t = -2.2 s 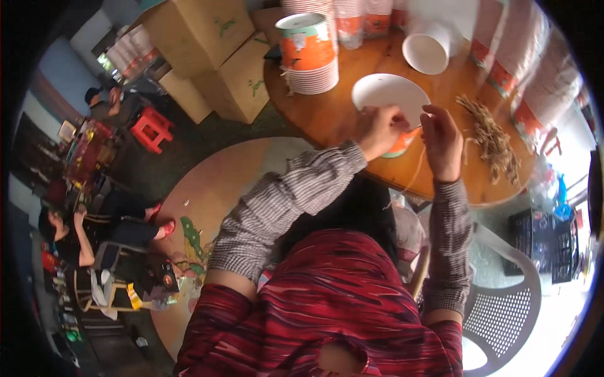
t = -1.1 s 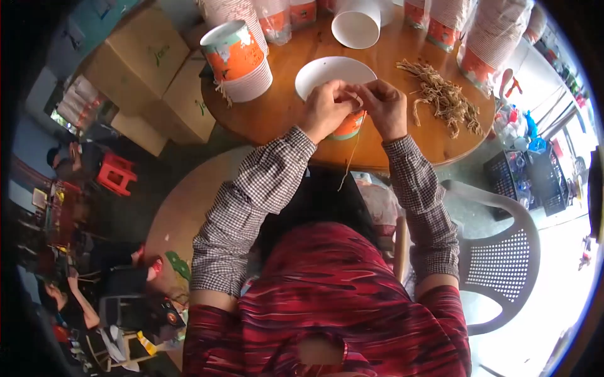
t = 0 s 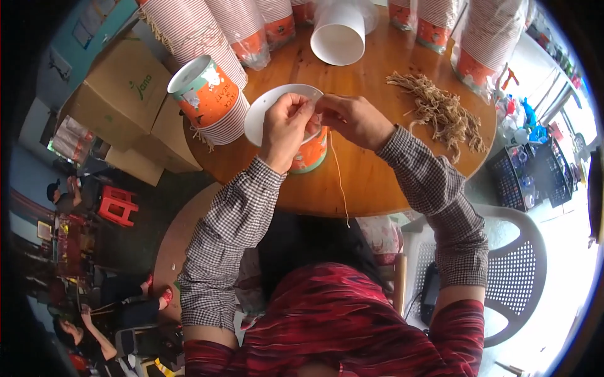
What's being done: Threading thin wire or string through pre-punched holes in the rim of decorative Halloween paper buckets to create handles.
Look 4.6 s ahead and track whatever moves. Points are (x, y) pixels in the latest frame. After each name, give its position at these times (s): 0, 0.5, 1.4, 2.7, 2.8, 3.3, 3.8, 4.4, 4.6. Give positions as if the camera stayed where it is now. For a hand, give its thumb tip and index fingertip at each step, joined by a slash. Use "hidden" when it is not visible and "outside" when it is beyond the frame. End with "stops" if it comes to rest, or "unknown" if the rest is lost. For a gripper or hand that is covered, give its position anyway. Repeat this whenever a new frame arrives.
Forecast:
orange Halloween paper bucket: (286, 124) (287, 133) (295, 128) (275, 148) (275, 147) (272, 144) (271, 144) (276, 139) (275, 139)
piece of twine: (338, 170) (356, 134) (343, 141) (337, 152) (338, 151) (335, 147) (337, 148) (340, 153) (340, 153)
left hand: (313, 101)/(314, 105) (328, 116)/(329, 118) (333, 116)/(341, 119) (326, 124)/(334, 122) (328, 124)/(335, 122) (325, 116)/(332, 120) (328, 119)/(329, 120) (332, 128)/(331, 123) (330, 126)/(331, 124)
right hand: (328, 120)/(328, 110) (347, 96)/(345, 99) (344, 123)/(342, 114) (331, 118)/(337, 115) (330, 116)/(337, 113) (339, 121)/(335, 117) (338, 129)/(342, 127) stops

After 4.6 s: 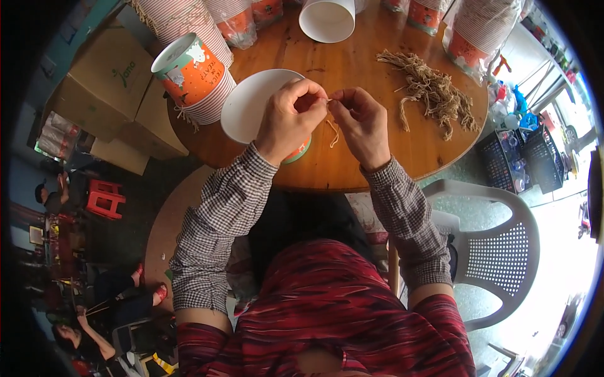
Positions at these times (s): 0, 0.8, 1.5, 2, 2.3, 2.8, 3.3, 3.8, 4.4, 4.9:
orange Halloween paper bucket: (265, 111) (273, 108) (268, 110) (286, 88) (294, 82) (298, 85) (320, 92) (313, 103) stops
piece of twine: (333, 126) (335, 123) (337, 114) (338, 122) (333, 131) (351, 114) (377, 133) (320, 231) (271, 210) (262, 217)
left hand: (323, 98)/(324, 96) (318, 92)/(328, 94) (320, 94)/(319, 98) (320, 99)/(326, 85) (332, 108)/(335, 98) (330, 114)/(327, 111) (327, 120)/(328, 117) (282, 169)/(291, 160) (281, 256)/(280, 252) (252, 253)/(251, 249)
right hand: (334, 101)/(335, 99) (336, 101)/(335, 92) (348, 87)/(346, 92) (347, 101)/(349, 104) (347, 103)/(348, 100) (373, 105)/(380, 85) (407, 132)/(408, 108) (363, 201)/(355, 171) (318, 237)/(312, 222) (278, 251)/(277, 245)

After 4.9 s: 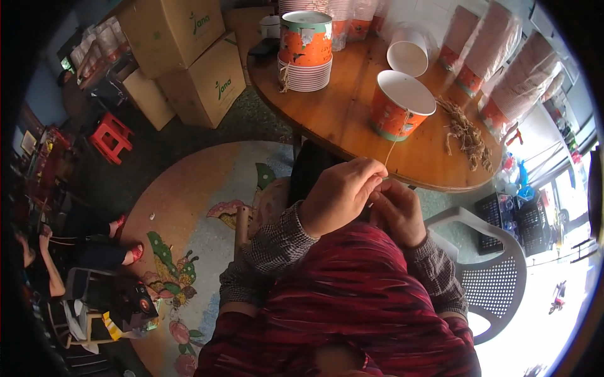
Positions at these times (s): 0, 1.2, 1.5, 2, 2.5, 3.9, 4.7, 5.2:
piece of twine: (390, 154) (360, 77) (355, 67) (354, 77) (354, 79) hidden (375, 118) (387, 159)
stack of upside-down orange buckets with handles: (306, 51) (301, 54) (313, 61) (311, 58) (315, 60) (307, 57) stops
left hand: (379, 176)/(381, 172) (300, 107)/(301, 109) (307, 108)/(307, 109) (328, 83)/(327, 78) (315, 98)/(313, 93) (285, 103)/(283, 96) (343, 133)/(354, 140) (367, 168)/(373, 173)
right hand: (376, 194)/(373, 191) (305, 25)/(309, 25) (342, 28)/(343, 31) (338, 36)/(340, 33) (338, 37)/(341, 34) (301, 27)/(312, 24) (378, 97)/(367, 100) (387, 124)/(375, 126)

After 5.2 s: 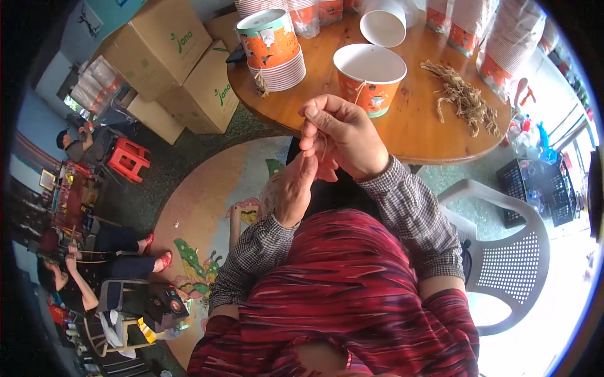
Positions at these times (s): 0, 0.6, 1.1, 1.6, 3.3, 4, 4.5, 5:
orange Halloween paper bucket: (369, 78) (369, 78) (369, 78) (369, 78) (376, 108) (340, 96) (337, 93) (337, 92)
piece of twine: (326, 141) (345, 126) (351, 144) (352, 145) hidden (380, 94) stops
left hand: (313, 154)/(331, 158) (310, 169)/(309, 171) (322, 171)/(321, 176) (330, 178)/(323, 184) (357, 111)/(358, 101) (334, 99)/(339, 88) (354, 106)/(356, 99) (354, 106)/(357, 98)
right hand: (316, 105)/(306, 111) (325, 156)/(323, 153) (347, 183)/(347, 185) (340, 192)/(341, 190) (430, 37)/(424, 34) (395, 119)/(391, 119) (370, 118)/(367, 118) (367, 113)/(362, 115)

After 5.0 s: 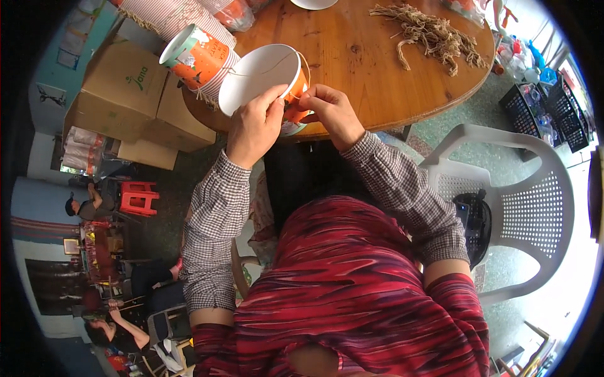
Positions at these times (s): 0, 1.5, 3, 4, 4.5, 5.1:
orange Halloween paper bucket: (265, 87) (266, 85) (264, 87) (248, 94) (241, 96) (240, 96)
piece of twine: (308, 72) (311, 71) (285, 80) (276, 68) (263, 65) (274, 70)
left hand: (282, 98)/(285, 86) (282, 96)/(285, 90) (281, 92)/(281, 91) (269, 75)/(261, 56) (278, 74)/(276, 72) (274, 73)/(281, 75)
right hand: (304, 97)/(300, 101) (299, 99)/(296, 104) (289, 69)/(288, 64) (276, 59)/(270, 54) (270, 62)/(277, 52) (290, 38)/(288, 36)

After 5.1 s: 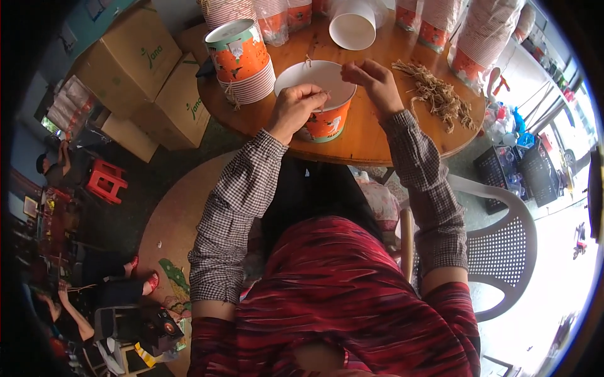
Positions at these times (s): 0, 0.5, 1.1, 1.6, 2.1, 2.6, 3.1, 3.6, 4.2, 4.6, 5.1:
orange Halloween paper bucket: (316, 99) (319, 99) (321, 99) (331, 90) (349, 95) stops
piece of twine: (326, 90) (327, 90) (317, 81) (338, 72) (354, 74) (355, 76) (347, 77) (342, 75) (343, 78) (345, 77) (347, 82)
right hand: (350, 69)/(346, 67) (339, 90)/(335, 81) (343, 77)/(345, 75) (339, 95)/(339, 88) (338, 94)/(333, 91) (340, 100)/(341, 96) (342, 101)/(343, 97) (341, 99)/(342, 92) (345, 101)/(343, 95) (349, 95)/(346, 96) (350, 100)/(349, 97)

